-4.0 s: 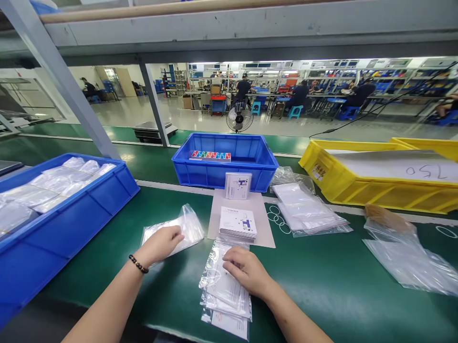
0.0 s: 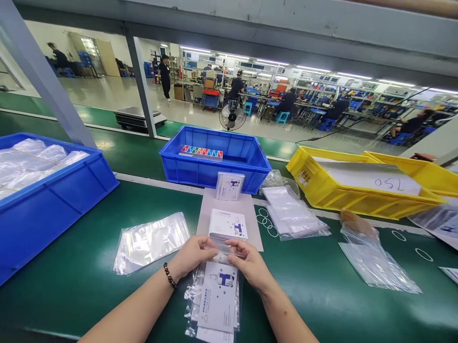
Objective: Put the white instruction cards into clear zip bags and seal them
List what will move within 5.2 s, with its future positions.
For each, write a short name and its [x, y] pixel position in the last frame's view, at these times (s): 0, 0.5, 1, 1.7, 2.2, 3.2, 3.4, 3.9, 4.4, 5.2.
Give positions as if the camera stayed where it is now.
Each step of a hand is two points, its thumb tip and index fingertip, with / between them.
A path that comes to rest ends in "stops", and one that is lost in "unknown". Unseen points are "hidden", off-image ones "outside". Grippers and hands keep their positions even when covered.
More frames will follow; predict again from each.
clear zip bag: [152, 242] [152, 242] [152, 242] [185, 253] [211, 285] [216, 284] [212, 283] [213, 282] [211, 282] [215, 288]
white instruction card: [228, 224] [228, 224] [228, 224] [228, 224] [228, 224] [228, 224] [228, 224] [228, 224] [241, 222] [215, 294]
left hand: [220, 249]/[215, 250] [220, 252]/[216, 257] [199, 239]/[200, 241] [191, 250]/[181, 256] [224, 247]/[216, 263] [220, 256]/[208, 266] [214, 244]/[205, 256] [207, 256]/[199, 261] [212, 259]/[211, 266] [219, 254]/[216, 250]
right hand: [227, 256]/[225, 246] [227, 252]/[229, 258] [232, 249]/[228, 246] [217, 257]/[211, 251] [225, 255]/[216, 245] [230, 248]/[227, 256] [219, 259]/[217, 253] [228, 256]/[228, 257] [254, 232]/[254, 221] [227, 259]/[224, 258]

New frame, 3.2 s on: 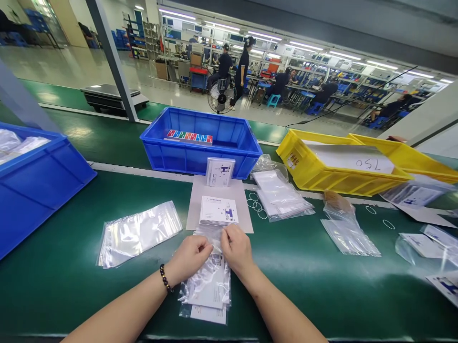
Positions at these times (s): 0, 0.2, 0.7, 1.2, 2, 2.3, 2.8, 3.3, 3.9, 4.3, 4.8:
clear zip bag: [208, 269] [203, 269] [204, 268] [203, 267] [206, 273] [205, 275] [206, 278] [206, 268] hidden hidden hidden
white instruction card: [219, 210] [219, 210] [219, 210] [232, 207] [207, 279] [205, 281] [207, 284] [207, 273] hidden hidden hidden
clear zip bag: [140, 233] [140, 233] [140, 233] [140, 233] [140, 233] [140, 233] [140, 233] [139, 232] [199, 270] [202, 270] [196, 270]
left hand: [212, 242]/[199, 252] [205, 230]/[196, 243] [198, 243]/[190, 248] [203, 245]/[202, 252] [210, 241]/[207, 237] [209, 238]/[203, 244] [213, 243]/[210, 249] [175, 223]/[171, 219] [209, 238]/[205, 242] [207, 227]/[204, 243] [211, 237]/[202, 250]
right hand: [222, 234]/[219, 241] [210, 245]/[208, 239] [219, 241]/[220, 242] [245, 216]/[245, 205] [218, 245]/[215, 243] [218, 242]/[221, 245] [215, 243]/[218, 249] [225, 231]/[222, 230] [208, 243]/[202, 234] [215, 244]/[205, 228] [214, 240]/[214, 252]

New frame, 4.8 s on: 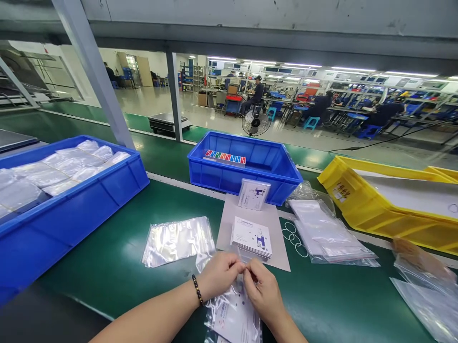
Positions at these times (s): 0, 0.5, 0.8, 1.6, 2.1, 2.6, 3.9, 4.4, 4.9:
clear zip bag: [228, 295] [232, 299] [238, 303] [236, 297] [237, 303] [234, 303] [237, 299] hidden hidden
white instruction card: [252, 235] [252, 235] [252, 235] [261, 238] [254, 265] [234, 312] [238, 305] hidden hidden
clear zip bag: [177, 241] [177, 241] [177, 241] [177, 241] [177, 241] [177, 241] [181, 237] [212, 249] [237, 298]
left hand: [242, 263]/[233, 275] [234, 254]/[229, 266] [232, 267]/[235, 269] [236, 271]/[235, 277] [240, 273]/[236, 279] [245, 268]/[244, 263] [200, 237]/[190, 244] [211, 247]/[203, 257] [249, 255]/[241, 271]
right hand: [245, 267]/[245, 281] [243, 270]/[238, 264] [247, 274]/[243, 281] [282, 249]/[279, 240] [274, 254]/[268, 250] [249, 278]/[246, 281] [261, 262]/[255, 251] [245, 270]/[237, 262] [251, 269]/[242, 255]

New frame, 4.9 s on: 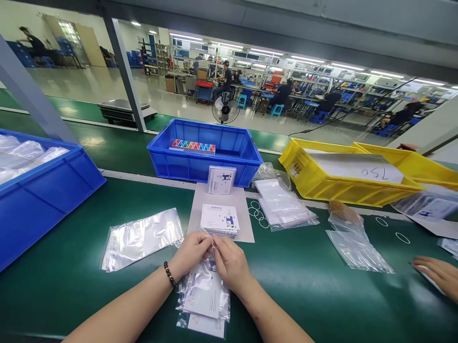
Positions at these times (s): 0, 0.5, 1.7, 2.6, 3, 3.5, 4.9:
white instruction card: [220, 217] [220, 217] [219, 217] [207, 279] [208, 285] [206, 287] hidden
clear zip bag: [142, 239] [142, 239] [142, 239] [142, 239] [142, 239] [142, 239] [199, 271]
left hand: [215, 236]/[208, 252] [215, 245]/[206, 258] [201, 245]/[198, 251] [213, 247]/[211, 256] [214, 244]/[210, 247] [216, 246]/[212, 252] [200, 248]/[190, 258]
right hand: [218, 248]/[209, 238] [218, 245]/[219, 260] [233, 228]/[232, 220] [223, 245]/[220, 248] [220, 248]/[218, 243] [218, 248]/[221, 253] [212, 249]/[208, 240]

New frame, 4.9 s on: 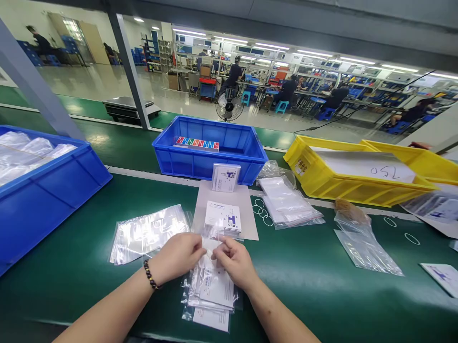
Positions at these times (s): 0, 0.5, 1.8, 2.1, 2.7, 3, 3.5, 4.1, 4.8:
clear zip bag: [204, 267] [211, 270] [213, 270] [211, 271] [214, 273] [212, 281] [213, 277] [213, 280] [211, 268]
white instruction card: [223, 215] [223, 215] [223, 215] [225, 215] [237, 229] [211, 286] [213, 284] [213, 286] [212, 270]
left hand: [205, 245]/[195, 254] [221, 233]/[214, 247] [207, 238]/[199, 245] [208, 247]/[204, 247] [212, 246]/[213, 247] [216, 242]/[216, 248] [217, 239]/[212, 245] [219, 242]/[217, 248] unknown
right hand: [217, 246]/[212, 237] [221, 245]/[216, 237] [233, 233]/[230, 226] [235, 227]/[236, 215] [247, 225]/[248, 219] [224, 249]/[222, 254] [221, 247]/[220, 241] [220, 244]/[222, 251] [223, 246]/[220, 242]

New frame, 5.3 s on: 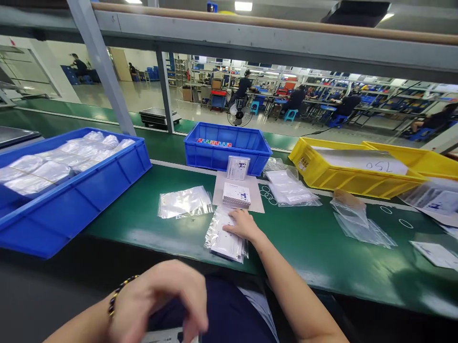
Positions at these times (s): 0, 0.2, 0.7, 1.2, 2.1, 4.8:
clear zip bag: [226, 232] [228, 239] [226, 273] hidden hidden hidden
white instruction card: [227, 234] [229, 242] [226, 278] hidden hidden hidden
stack of bagged cards: [226, 236] [228, 245] [231, 275] [242, 219] [256, 216] [238, 166]
right hand: [224, 227]/[228, 215] [225, 235]/[229, 222] [239, 251]/[244, 229] [247, 225]/[246, 217] [280, 218]/[270, 200] [255, 163]/[253, 163]

